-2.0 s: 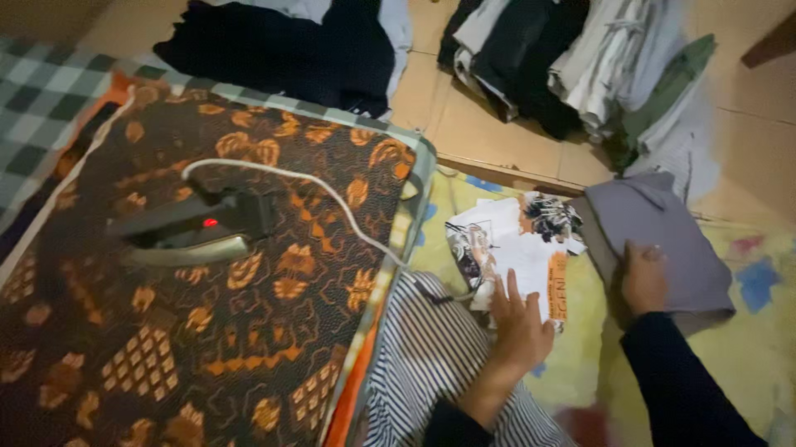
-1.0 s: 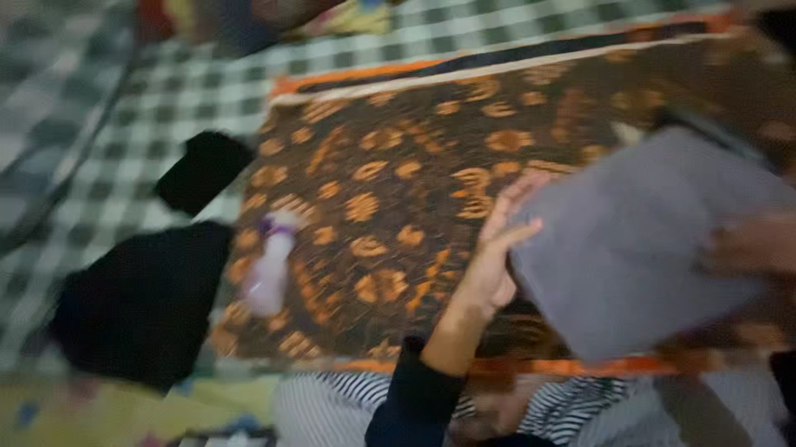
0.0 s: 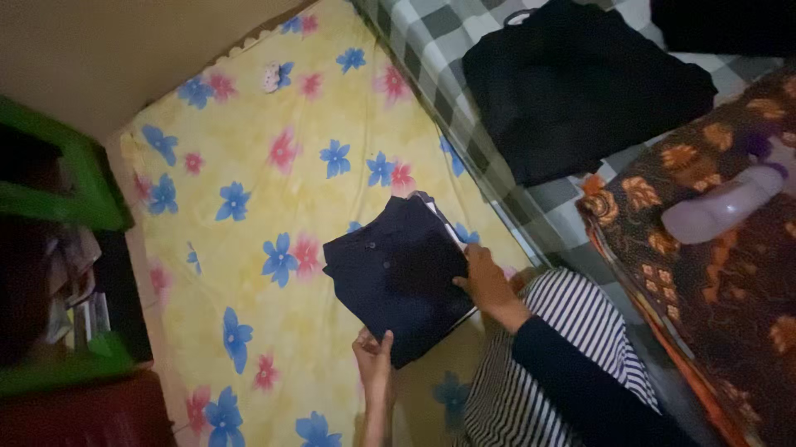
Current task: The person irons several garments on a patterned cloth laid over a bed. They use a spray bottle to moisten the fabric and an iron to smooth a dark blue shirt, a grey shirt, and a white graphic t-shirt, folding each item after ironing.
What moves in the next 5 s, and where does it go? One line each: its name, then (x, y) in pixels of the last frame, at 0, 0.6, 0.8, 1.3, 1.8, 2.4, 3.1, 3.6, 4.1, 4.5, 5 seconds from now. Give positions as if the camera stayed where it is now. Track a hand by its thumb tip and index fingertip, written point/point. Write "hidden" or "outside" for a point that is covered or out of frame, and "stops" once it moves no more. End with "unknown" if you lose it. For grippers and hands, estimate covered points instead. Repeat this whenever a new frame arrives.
dark blue folded shirt: (398, 278) (371, 294) (320, 310) (292, 334) hidden hidden hidden hidden hidden hidden hidden
spray bottle with purple collar: (728, 205) (728, 205) (728, 205) (728, 205) (728, 205) (728, 205) (728, 205) (728, 205) (728, 205) (707, 229) outside
left hand: (386, 331)/(367, 325) (346, 307)/(322, 282) (295, 337)/(255, 314) (376, 286)/(325, 262) outside outside unknown
right hand: (455, 282)/(468, 253) (420, 303)/(395, 256) (394, 329)/(382, 281) (467, 300)/(463, 256) outside outside unknown

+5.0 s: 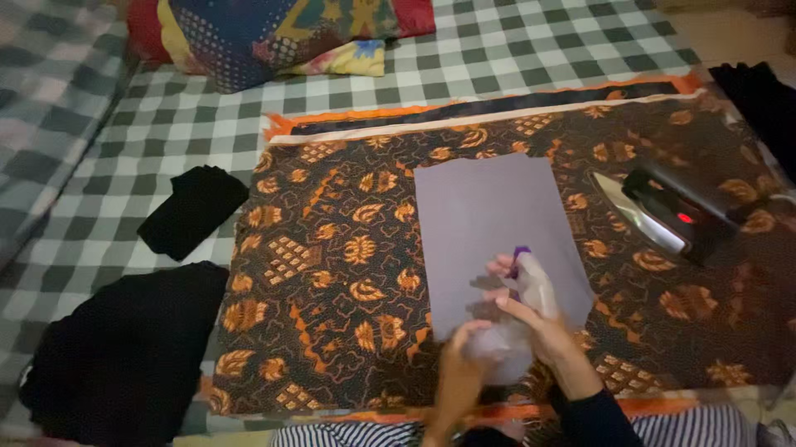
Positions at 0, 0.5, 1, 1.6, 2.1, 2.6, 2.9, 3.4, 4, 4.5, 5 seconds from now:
spray bottle with purple collar: (516, 325) (531, 375) (585, 363) (542, 354) (451, 286) (338, 276) (331, 278) stops
black electric iron: (669, 214) (669, 214) (669, 214) (669, 214) (669, 214) (644, 213) (517, 236) (440, 175) (466, 266) (444, 191) (465, 273)
left hand: (500, 358)/(491, 330) (469, 329)/(432, 294) (508, 343)/(470, 301) (497, 358)/(467, 311) (453, 304)/(432, 278) (334, 273)/(305, 255) (425, 299)/(422, 307) (434, 329)/(427, 337) (427, 324)/(417, 333) (433, 327)/(430, 330) (389, 306)/(390, 315)
right hand: (498, 299)/(499, 260) (503, 343)/(505, 334) (567, 318)/(575, 297) (525, 324)/(525, 293) (539, 254)/(558, 197) (630, 192)/(649, 170) (499, 215)/(523, 194) (422, 170)/(438, 148) (441, 266)/(452, 241) (419, 186)/(431, 165) (442, 284)/(447, 256)

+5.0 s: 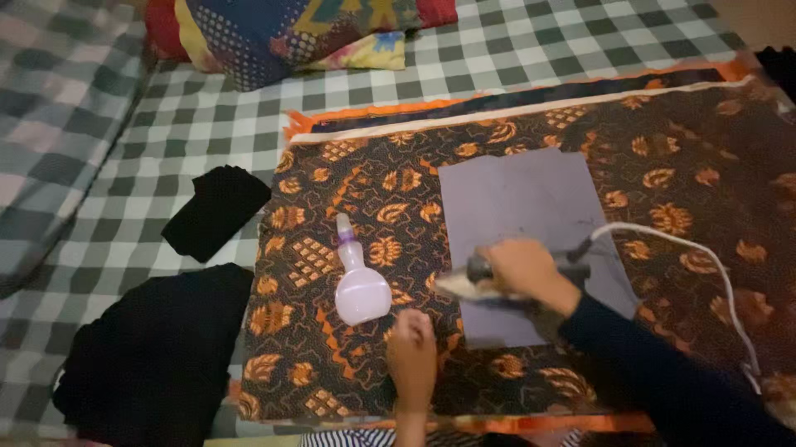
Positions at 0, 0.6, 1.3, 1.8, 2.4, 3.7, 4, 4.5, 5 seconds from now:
black electric iron: (507, 281) (539, 342) (509, 220) (572, 306) (537, 306) (552, 222) (572, 167) (606, 267) (606, 217)
left hand: (425, 314)/(427, 324) (426, 318)/(414, 304) (482, 342)/(474, 329) (482, 345)/(479, 345) (478, 352)/(472, 352) (511, 280)/(482, 248) (509, 282)/(481, 252) (514, 285)/(482, 254) (513, 281)/(486, 248)
right hand: (482, 292)/(486, 262) (499, 353)/(490, 314) (474, 224)/(481, 198) (536, 311)/(543, 282) (496, 306)/(501, 287) (520, 219)/(542, 205) (547, 157)/(571, 147) (579, 243)/(602, 236) (581, 199)/(610, 189)

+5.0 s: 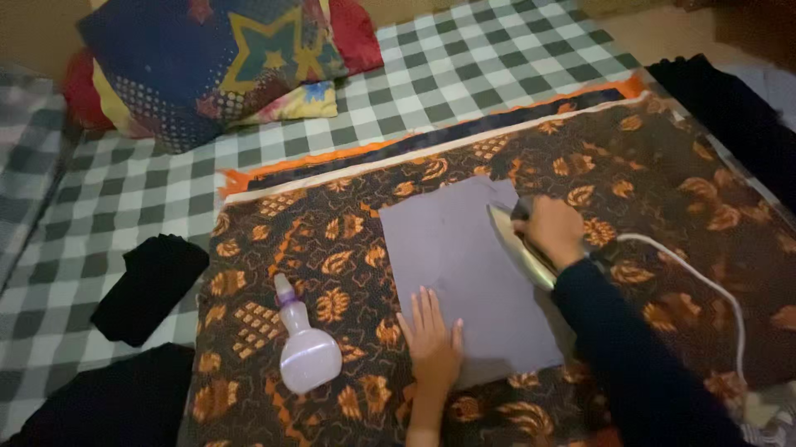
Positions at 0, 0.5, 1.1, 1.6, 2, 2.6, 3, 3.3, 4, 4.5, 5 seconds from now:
grey folded garment: (470, 283) (470, 283) (483, 283) (499, 328) (490, 301) (475, 301) stops
black electric iron: (532, 246) (650, 269) (668, 271) (668, 271) (668, 271) (668, 271) (668, 271) (629, 262) (422, 273) (448, 345) (569, 338)
left hand: (459, 319)/(428, 290) (456, 403)/(446, 368) (438, 392)/(444, 381) (430, 427)/(444, 411) (414, 293)/(414, 274) (456, 312)/(443, 284) (424, 338)/(395, 314) (411, 362)/(406, 364) (397, 363)/(391, 359) (372, 383)/(360, 369) (432, 331)/(402, 308)
right hand: (511, 229)/(536, 217) (609, 241)/(647, 211) (561, 351)/(534, 339) (627, 374)/(616, 368) (530, 267)/(527, 240) (460, 308)/(458, 275) (566, 270)/(584, 231) (601, 231)/(629, 216) (395, 271)/(409, 244) (422, 354)/(431, 323) (544, 340)/(554, 310)

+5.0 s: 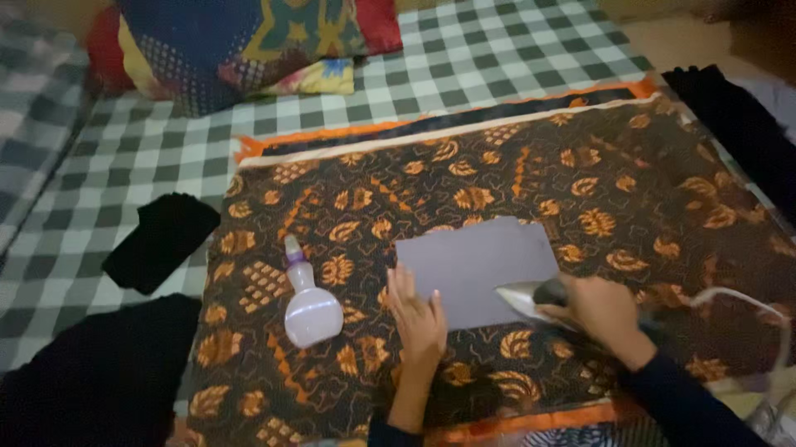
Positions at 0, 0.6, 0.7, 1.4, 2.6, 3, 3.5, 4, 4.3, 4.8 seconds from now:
grey folded garment: (479, 273) (479, 273) (479, 273) (423, 185) (429, 272) (429, 272) (429, 272) (429, 272) (429, 272) (443, 265)
black electric iron: (566, 308) (543, 234) (551, 245) (632, 262) (408, 226) (438, 220) (483, 325) (461, 265) (482, 225) (552, 226)
left hand: (436, 293)/(410, 269) (423, 284)/(386, 263) (418, 280)/(378, 265) (421, 155)/(417, 136) (473, 358)/(468, 349) (468, 350)/(459, 350) (357, 338)/(350, 322) (409, 321)/(397, 310) (439, 328)/(419, 309) (452, 312)/(427, 300)
right hand: (540, 312)/(552, 286) (517, 222)/(544, 208) (524, 227)/(548, 215) (597, 240)/(639, 232) (383, 236)/(392, 212) (415, 219)/(432, 196) (471, 350)/(459, 318) (433, 253)/(448, 242) (455, 213)/(483, 194) (505, 255)/(540, 259)

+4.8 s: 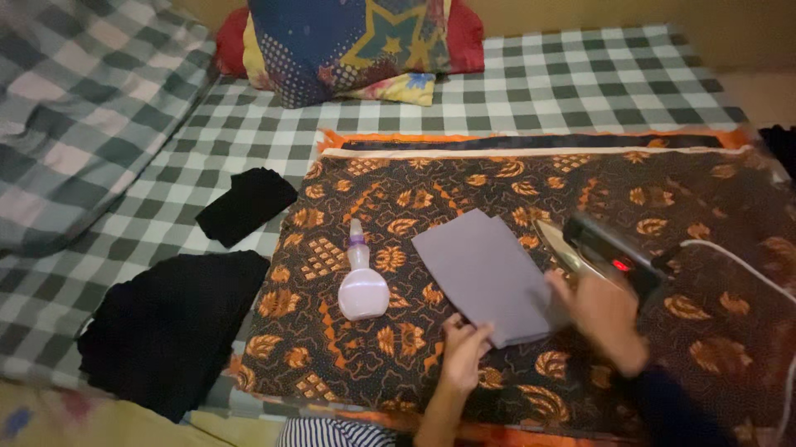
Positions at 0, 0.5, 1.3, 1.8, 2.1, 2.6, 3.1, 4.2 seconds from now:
grey folded garment: (488, 276) (511, 275) (253, 406) outside outside outside hidden hidden
left hand: (488, 325)/(464, 309) (443, 282)/(476, 272) outside outside outside (263, 441)/(222, 427) (500, 325)/(472, 283) outside
right hand: (551, 279)/(588, 290) (553, 291)/(561, 293) (299, 365)/(301, 320) outside outside (261, 406)/(265, 387) (602, 69)/(598, 78) outside

